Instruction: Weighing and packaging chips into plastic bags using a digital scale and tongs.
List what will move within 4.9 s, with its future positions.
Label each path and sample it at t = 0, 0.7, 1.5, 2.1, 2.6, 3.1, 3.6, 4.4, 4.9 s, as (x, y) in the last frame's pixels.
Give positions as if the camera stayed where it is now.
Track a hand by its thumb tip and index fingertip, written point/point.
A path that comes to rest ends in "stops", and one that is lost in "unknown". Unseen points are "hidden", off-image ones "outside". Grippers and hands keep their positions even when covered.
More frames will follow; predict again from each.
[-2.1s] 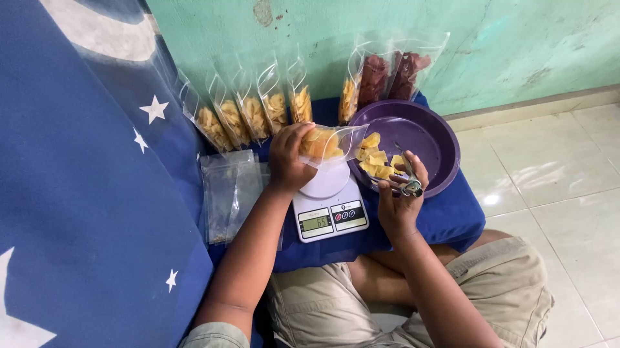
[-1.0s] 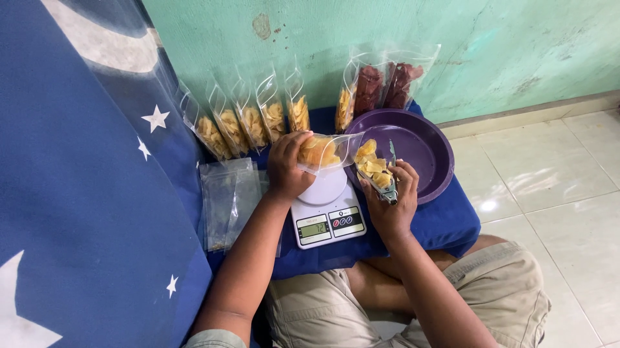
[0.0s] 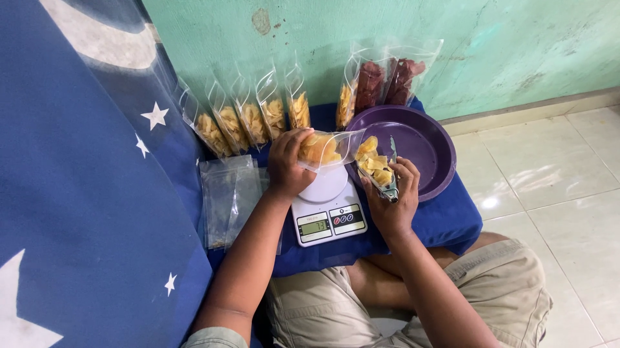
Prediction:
clear zip bag of yellow chips: (325, 149) (326, 150) (326, 150) (323, 149) (325, 150) (326, 153) (326, 153) (324, 147) (314, 137)
green metal tongs: (384, 179) (385, 180) (390, 180) (424, 195) (404, 192) (386, 180) (395, 179) (463, 175) (430, 169)
large orange-yellow chip: hidden hidden hidden hidden hidden hidden (324, 157) (371, 133) (370, 147)
left hand: (314, 153)/(315, 132) (314, 155)/(316, 132) (314, 156)/(315, 132) (314, 153)/(312, 132) (313, 153)/(313, 132) (315, 153)/(316, 133) (314, 152)/(316, 133) (317, 151)/(309, 132) (327, 159)/(314, 140)
right hand: (362, 178)/(390, 167) (364, 177)/(392, 167) (369, 176)/(398, 168) (418, 218)/(453, 193) (392, 197)/(442, 192) (371, 181)/(401, 174) (391, 180)/(413, 178) (486, 187)/(507, 180) (423, 170)/(451, 166)

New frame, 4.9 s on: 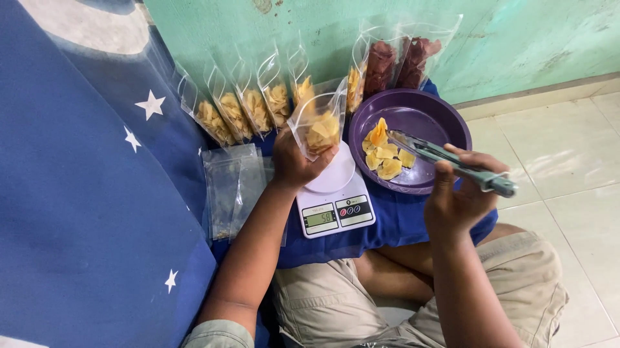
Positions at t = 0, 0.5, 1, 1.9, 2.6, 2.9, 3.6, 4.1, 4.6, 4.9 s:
clear zip bag of yellow chips: (320, 125) (326, 129) (324, 124) (329, 126) stops
green metal tongs: (446, 159) (404, 178) (400, 173) stops
left hand: (333, 147)/(320, 127) (344, 156)/(320, 138) (342, 152)/(317, 134) (343, 151)/(318, 137) (344, 151)/(318, 134) (344, 152)/(318, 138) stops
right hand: (438, 161)/(469, 157) (384, 183)/(410, 172) (383, 177)/(410, 165) (383, 177)/(409, 164) (381, 177)/(407, 165) stops

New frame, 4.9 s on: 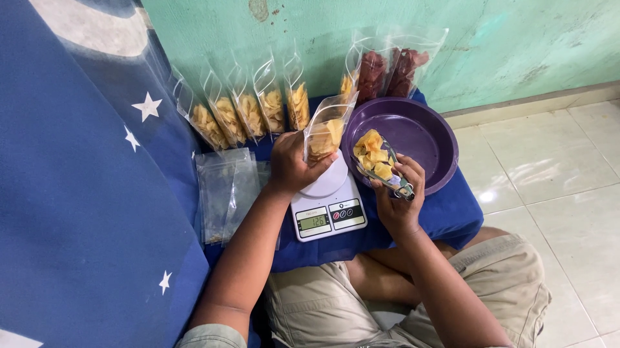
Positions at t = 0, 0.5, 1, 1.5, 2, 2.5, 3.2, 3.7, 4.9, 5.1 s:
left hand: (339, 155)/(315, 145) (339, 156)/(315, 143) (338, 156)/(314, 143) (337, 156)/(314, 136) (337, 158)/(317, 133) (337, 157)/(318, 133) (338, 158)/(319, 135) stops

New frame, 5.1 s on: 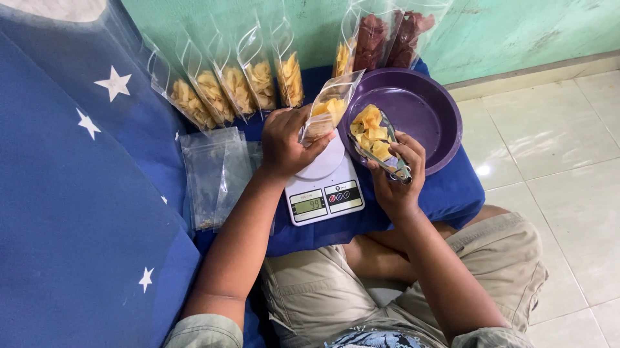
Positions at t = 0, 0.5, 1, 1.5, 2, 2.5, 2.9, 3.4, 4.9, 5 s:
clear zip bag of yellow chips: (329, 107) (329, 108) (317, 109) (320, 110) (324, 113) (318, 116) (316, 111) (317, 113) (312, 105) (314, 111)
green metal tongs: (387, 156) (390, 158) (391, 157) (389, 157) (390, 157) (395, 160) (398, 165) (392, 160) (392, 160) (396, 164)
left hand: (334, 136)/(317, 110) (333, 135)/(316, 109) (331, 133)/(307, 113) (334, 137)/(311, 116) (336, 138)/(314, 111) (323, 129)/(307, 100) (325, 130)/(305, 101) (327, 130)/(306, 99) (323, 122)/(300, 98) (318, 121)/(302, 96)
right hand: (368, 160)/(392, 145) (374, 161)/(398, 147) (375, 160)/(396, 148) (373, 162)/(396, 148) (373, 159)/(397, 148) (379, 167)/(410, 150) (380, 173)/(412, 159) (382, 164)/(393, 163) (381, 166)/(397, 160) (383, 173)/(405, 163)

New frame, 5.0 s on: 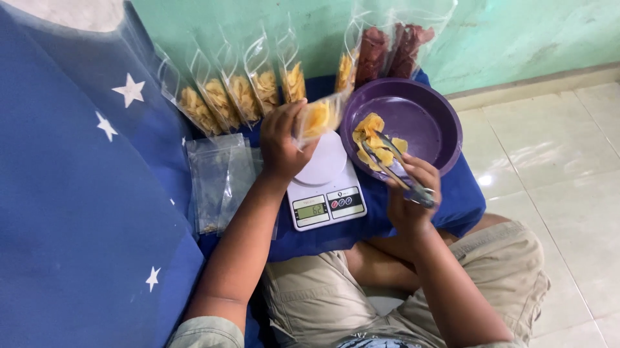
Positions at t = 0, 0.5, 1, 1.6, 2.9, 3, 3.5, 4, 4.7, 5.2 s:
clear zip bag of yellow chips: (318, 118) (325, 126) (327, 131) (330, 138) (328, 136) (326, 133) (307, 104) (314, 110) (317, 113) (324, 113)
green metal tongs: (396, 169) (426, 194) (404, 187) (383, 183) (418, 191) (435, 194) (440, 171) (386, 170) stops
yellow chip: hidden hidden hidden hidden (347, 134) (354, 131) (380, 107) hidden hidden hidden
left hand: (321, 128)/(306, 104) (320, 127)/(310, 102) (320, 132)/(320, 106) (315, 140)/(329, 115) (325, 148)/(318, 111) (324, 145)/(316, 111) (323, 133)/(307, 113) (336, 138)/(315, 115) (335, 138)/(315, 121) (336, 138)/(316, 123)
right hand: (384, 178)/(405, 169) (422, 209)/(451, 194) (384, 199)/(410, 186) (370, 190)/(370, 175) (405, 208)/(425, 201) (420, 211)/(443, 205) (422, 173)/(445, 174) (368, 178)/(391, 165) stops

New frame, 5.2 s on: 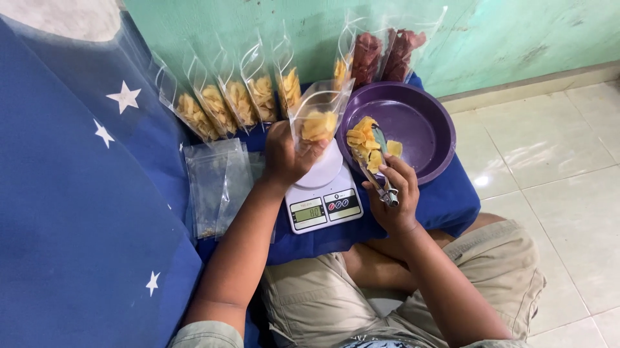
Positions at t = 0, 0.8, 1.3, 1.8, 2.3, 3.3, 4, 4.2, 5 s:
clear zip bag of yellow chips: (318, 118) (315, 120) (310, 122) (304, 120) (298, 121) (308, 120) (309, 125) (298, 117) (322, 126)
left hand: (330, 142)/(310, 127) (329, 146)/(307, 131) (327, 146)/(309, 125) (324, 142)/(307, 125) (326, 145)/(305, 127) (328, 149)/(311, 129) (328, 147)/(314, 128) (308, 139)/(308, 126) (333, 150)/(315, 135)

